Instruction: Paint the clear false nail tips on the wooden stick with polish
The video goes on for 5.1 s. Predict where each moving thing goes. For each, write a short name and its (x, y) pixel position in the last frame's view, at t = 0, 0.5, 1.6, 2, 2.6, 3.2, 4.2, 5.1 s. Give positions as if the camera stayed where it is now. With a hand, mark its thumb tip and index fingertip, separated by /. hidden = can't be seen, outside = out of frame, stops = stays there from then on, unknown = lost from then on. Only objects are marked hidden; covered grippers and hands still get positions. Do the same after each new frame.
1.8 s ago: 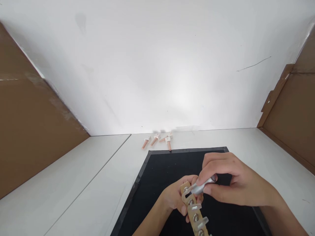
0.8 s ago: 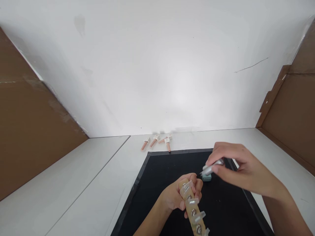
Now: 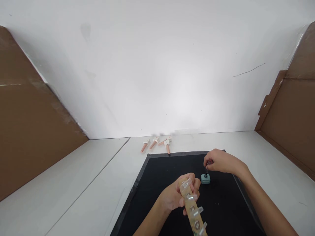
wooden stick with clear nail tips: (192, 208) (193, 205) (190, 180) (190, 183) (190, 192) stops
silver nail polish brush cap: (207, 165) (205, 169) (208, 164) (207, 162) (200, 175) (202, 177) (207, 176) (207, 183)
left hand: (186, 203)/(189, 189) (182, 198)/(189, 185) (179, 169)/(186, 164) (180, 175)/(185, 169) (179, 188)/(186, 177) (182, 188)/(188, 177) (178, 188)/(185, 178) (178, 186)/(185, 175)
right hand: (210, 167)/(205, 171) (209, 174)/(204, 176) (212, 166)/(209, 171) (208, 160)/(207, 167) (202, 171)/(197, 179) (203, 173)/(199, 180) (208, 175)/(203, 179) (207, 185)/(203, 190)

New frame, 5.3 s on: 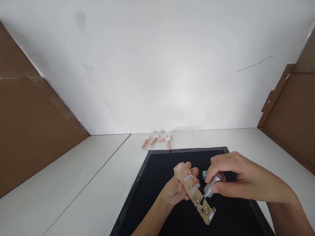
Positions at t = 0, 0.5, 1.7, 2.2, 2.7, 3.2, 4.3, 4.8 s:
silver nail polish brush cap: (212, 185) (211, 186) (209, 187) (208, 179) (209, 180) (212, 178) (212, 177) (211, 180)
left hand: (180, 187)/(187, 175) (179, 187)/(187, 175) (176, 188)/(183, 175) (175, 191)/(183, 177) (180, 194)/(189, 179) (178, 195)/(188, 179) (180, 196)/(190, 179) (186, 191)/(188, 183)
right hand: (209, 189)/(206, 193) (213, 186)/(207, 193) (222, 184)/(213, 205) (220, 179)/(212, 194) (210, 182)/(204, 189) (214, 177)/(209, 187) (211, 176)/(210, 186) (209, 179)/(209, 191)

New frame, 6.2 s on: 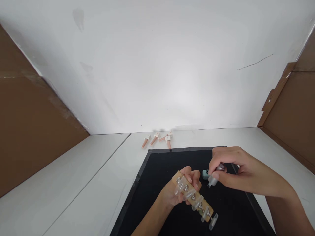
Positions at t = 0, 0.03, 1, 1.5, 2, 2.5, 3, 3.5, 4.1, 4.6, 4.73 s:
wooden stick with clear nail tips: (193, 196) (193, 196) (196, 195) (194, 194) (193, 195) (193, 196) (191, 195) (194, 192) (193, 186) stops
silver nail polish brush cap: (216, 176) (215, 176) (208, 182) (210, 180) (212, 178) (215, 174) (218, 175) (213, 185) (207, 181) stops
left hand: (181, 196)/(188, 182) (182, 193)/(188, 182) (183, 190)/(192, 178) (182, 187)/(192, 177) (181, 188)/(191, 178) (179, 190)/(190, 179) (178, 204)/(185, 184) (187, 186)/(187, 181) (188, 186)/(185, 178) (189, 175)/(187, 178) (189, 181)/(188, 177)
right hand: (213, 174)/(212, 187) (213, 175)/(211, 186) (208, 180)/(204, 191) (211, 177)/(206, 186) (213, 175)/(208, 185) (215, 173)/(214, 185) (217, 179)/(213, 181) (204, 183)/(229, 185) (202, 170)/(230, 178) (202, 169)/(228, 180) (202, 169)/(228, 180)

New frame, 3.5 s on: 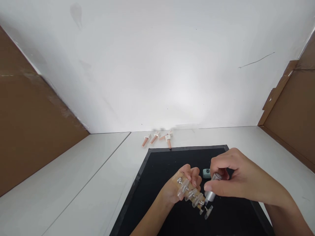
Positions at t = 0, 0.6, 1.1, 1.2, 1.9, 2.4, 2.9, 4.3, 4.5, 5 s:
wooden stick with clear nail tips: (192, 193) (192, 187) (192, 188) (192, 188) (189, 189) (191, 188) (189, 188) (191, 190) (189, 192) (191, 190)
silver nail polish brush cap: (212, 188) (206, 183) (205, 183) (205, 183) (211, 179) (207, 181) (209, 181) (204, 181) (209, 176) (202, 183)
left hand: (185, 188)/(185, 182) (186, 188)/(184, 178) (188, 177)/(185, 179) (187, 183)/(186, 178) (184, 180)/(182, 180) (182, 192)/(184, 178) (185, 178)/(182, 180) (180, 192)/(185, 177) (178, 193)/(182, 178) (181, 189)/(184, 176)
right hand: (203, 185)/(229, 188) (201, 171)/(230, 180) (200, 171)/(228, 183) (201, 170)/(228, 183) (206, 167)/(236, 176) (203, 172)/(228, 181) (205, 169)/(234, 178) (201, 171)/(225, 183) (206, 166)/(229, 180) (199, 170)/(226, 185)

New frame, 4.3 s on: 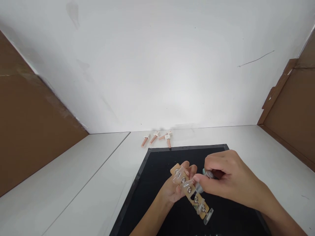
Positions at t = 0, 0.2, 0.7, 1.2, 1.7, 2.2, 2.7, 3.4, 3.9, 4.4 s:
wooden stick with clear nail tips: (190, 191) (188, 193) (190, 190) (188, 192) (189, 194) (186, 191) (190, 186) stops
silver nail polish brush cap: (203, 182) (208, 177) (201, 184) (207, 177) (205, 177) (211, 164) (213, 163) (207, 173) stops
left hand: (178, 193)/(183, 177) (177, 194)/(181, 178) (180, 190)/(183, 176) (177, 191)/(182, 178) (178, 186)/(185, 174) (176, 183)/(184, 172) (180, 178)/(186, 168) (180, 175)/(187, 164) (182, 177)/(187, 166) (185, 177)/(189, 165)
right hand: (199, 172)/(224, 184) (204, 166)/(228, 180) (197, 171)/(224, 186) (205, 164)/(228, 182) (203, 166)/(224, 179) (210, 161)/(214, 168) (208, 163)/(214, 167) (199, 175)/(205, 181) (199, 175)/(204, 181) (198, 173)/(203, 180)

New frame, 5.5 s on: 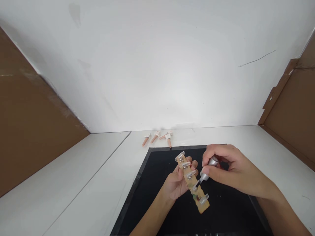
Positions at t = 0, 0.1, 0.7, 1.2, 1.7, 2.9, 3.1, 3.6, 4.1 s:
silver nail polish brush cap: (208, 168) (205, 171) (205, 172) (209, 168) (208, 169) (208, 173) (212, 178) (210, 180) (212, 178)
left hand: (186, 176)/(189, 165) (187, 176)/(189, 165) (187, 176)/(190, 165) (185, 176)/(189, 167) (185, 174)/(190, 166) (182, 172)/(187, 164) (181, 169)/(186, 165) stops
right hand: (200, 169)/(204, 175) (198, 171)/(202, 177) (199, 172)/(203, 178) (203, 165)/(206, 172) (202, 168)/(206, 173) (212, 177)/(209, 178) (213, 184)/(214, 185) (212, 185)/(213, 190) (215, 181)/(215, 188)

